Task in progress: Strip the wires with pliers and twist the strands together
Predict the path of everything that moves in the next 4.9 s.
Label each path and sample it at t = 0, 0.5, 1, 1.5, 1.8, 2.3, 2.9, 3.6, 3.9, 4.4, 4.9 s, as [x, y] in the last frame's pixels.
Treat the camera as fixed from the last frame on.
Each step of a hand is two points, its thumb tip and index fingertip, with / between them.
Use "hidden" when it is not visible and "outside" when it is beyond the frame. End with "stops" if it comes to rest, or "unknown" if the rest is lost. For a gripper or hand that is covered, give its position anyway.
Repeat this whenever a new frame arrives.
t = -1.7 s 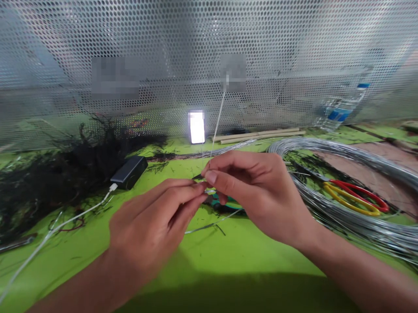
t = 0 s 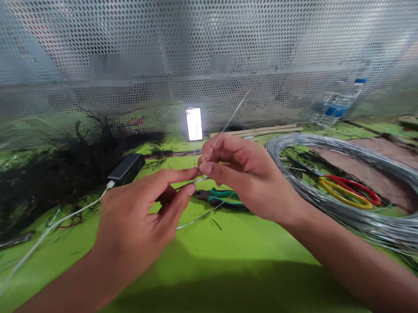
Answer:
silver wire loop: [199, 199] [198, 199] [201, 199] [201, 200] [201, 200] [200, 200] [202, 205] [200, 204] [196, 205] [191, 215] [204, 203]
thin straight wire strand: [210, 152] [209, 153] [209, 156] [206, 157] [209, 159] [208, 162] [204, 171] [197, 189] [193, 193] [185, 194] [152, 160]
left hand: [192, 185]/[195, 176] [192, 185]/[202, 171] [193, 188]/[201, 190] [196, 182]/[200, 190] [195, 184]/[203, 184] [195, 182]/[189, 204] [198, 191]/[193, 214] [201, 200]/[191, 223] [195, 191]/[191, 211] [186, 193]/[190, 211] [164, 160]/[159, 179]
right hand: [194, 168]/[211, 169] [196, 172]/[211, 167] [198, 173]/[208, 172] [191, 177]/[210, 167] [197, 169]/[209, 166] [196, 172]/[204, 168] [200, 176]/[203, 188] [193, 186]/[200, 202] [196, 185]/[198, 191] [211, 186]/[218, 196] [251, 167]/[256, 182]

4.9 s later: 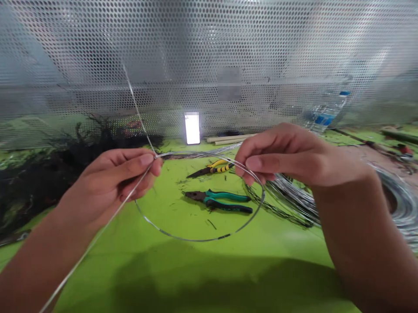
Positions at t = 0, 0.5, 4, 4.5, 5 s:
silver wire loop: [199, 197] [206, 200] [196, 206] [190, 215] [192, 219]
thin straight wire strand: [154, 159] [154, 153] hidden [177, 206] [182, 197]
left hand: [165, 159]/[160, 176] [161, 153]/[163, 166] unknown
right hand: [240, 166]/[245, 180] [235, 177]/[244, 189] [240, 198]/[237, 204] [207, 220]/[215, 219] [198, 210]/[204, 214]

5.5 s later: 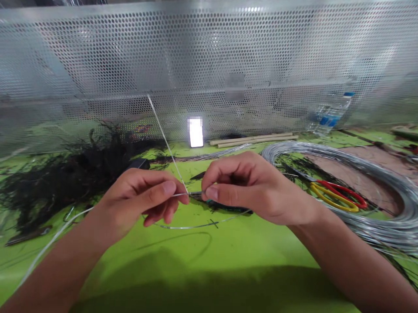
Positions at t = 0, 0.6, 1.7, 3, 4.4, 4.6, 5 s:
silver wire loop: [195, 210] [193, 205] [197, 202] [203, 218] [201, 229] stops
thin straight wire strand: [186, 192] [177, 181] [175, 174] [186, 191] [192, 195] [195, 202] [197, 203]
left hand: [184, 188]/[186, 206] [172, 189]/[177, 190] [178, 176]/[168, 203] [198, 186]/[195, 187] [196, 190]/[192, 204] [191, 191]/[193, 209] [190, 196]/[190, 218]
right hand: [200, 201]/[210, 203] [200, 191]/[205, 196] [211, 176]/[213, 182] [203, 187]/[204, 195] [191, 193]/[195, 192] [187, 207]/[197, 200] [199, 201]/[204, 209]

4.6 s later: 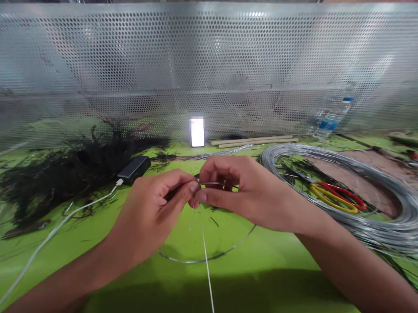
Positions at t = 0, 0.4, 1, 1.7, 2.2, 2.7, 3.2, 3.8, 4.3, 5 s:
silver wire loop: [204, 222] [203, 221] [205, 232] [203, 205] [198, 209] [197, 209] [206, 207] [205, 217] [201, 215] [196, 205]
thin straight wire strand: [199, 196] [201, 197] [203, 195] [200, 185] [196, 185] [207, 193] [212, 209] [205, 200] [195, 197] [191, 191]
left hand: [195, 186]/[196, 203] [195, 190]/[194, 211] [200, 193]/[194, 217] [194, 189]/[200, 199] [192, 183]/[193, 205] [197, 191]/[203, 198] [187, 204]/[204, 208] [193, 205]/[197, 218] [191, 190]/[192, 209] [193, 184]/[187, 202]
right hand: [191, 200]/[201, 194] [203, 195]/[208, 202] [212, 191]/[214, 202] [204, 195]/[198, 191] [201, 183]/[192, 190] [203, 199]/[209, 195] [211, 217]/[218, 200] [211, 206]/[221, 210] [223, 188]/[224, 198] [197, 187]/[203, 192]

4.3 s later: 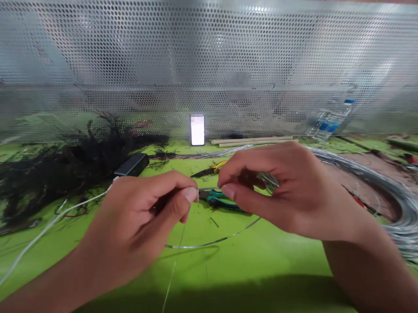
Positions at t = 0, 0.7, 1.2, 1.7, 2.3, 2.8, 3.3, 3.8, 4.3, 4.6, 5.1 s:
silver wire loop: [202, 217] [198, 206] [201, 209] [200, 211] [198, 207] [198, 202] [198, 196] [193, 206] [204, 192] [206, 192] [200, 196]
thin straight wire strand: [197, 198] [192, 191] [200, 201] [190, 199] [187, 200] [188, 195] [194, 186] [186, 195] [201, 201] [201, 202] [199, 193]
left hand: [193, 190]/[193, 211] [194, 183]/[187, 203] [206, 196]/[198, 214] [199, 188]/[189, 214] [202, 188]/[187, 209] [195, 184]/[189, 206] [192, 194]/[188, 216] [194, 183]/[184, 202] [187, 192]/[193, 200] [189, 192]/[193, 199] [197, 191]/[189, 208]
right hand: [227, 189]/[228, 200] [199, 187]/[204, 193] [208, 207]/[207, 217] [213, 192]/[215, 208] [214, 185]/[220, 198] [207, 182]/[213, 199] [204, 188]/[193, 200] [199, 189]/[185, 189] [196, 198]/[203, 199] [199, 205]/[202, 200] [209, 192]/[208, 207]

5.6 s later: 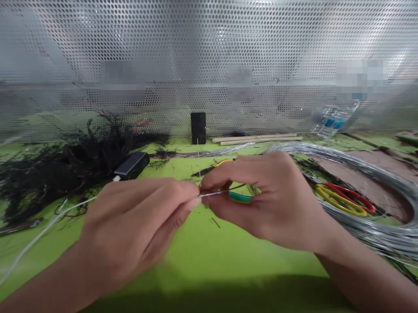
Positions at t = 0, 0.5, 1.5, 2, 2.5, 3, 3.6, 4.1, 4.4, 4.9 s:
silver wire loop: [208, 194] [202, 190] [202, 196] [201, 199] [200, 206] [216, 219] [210, 213] [209, 215] [210, 241] [204, 197]
thin straight wire strand: [200, 187] [200, 183] [203, 199] [201, 196] [189, 191] [191, 175] [203, 190] [201, 193] [194, 183] [199, 196]
left hand: [189, 197]/[192, 207] [187, 192]/[191, 199] [188, 199]/[194, 200] [192, 198]/[193, 209] [185, 183]/[172, 219] [191, 178]/[197, 175] [189, 189]/[201, 187] [190, 193]/[198, 191] [197, 190]/[196, 196] [181, 202]/[196, 198]
right hand: [205, 193]/[204, 205] [197, 199]/[191, 184] [195, 209]/[210, 209] [203, 195]/[214, 212] [224, 179]/[224, 194] [216, 167]/[217, 179] [195, 199]/[210, 205] [205, 193]/[207, 204] [222, 187]/[221, 209] [202, 204]/[197, 205]

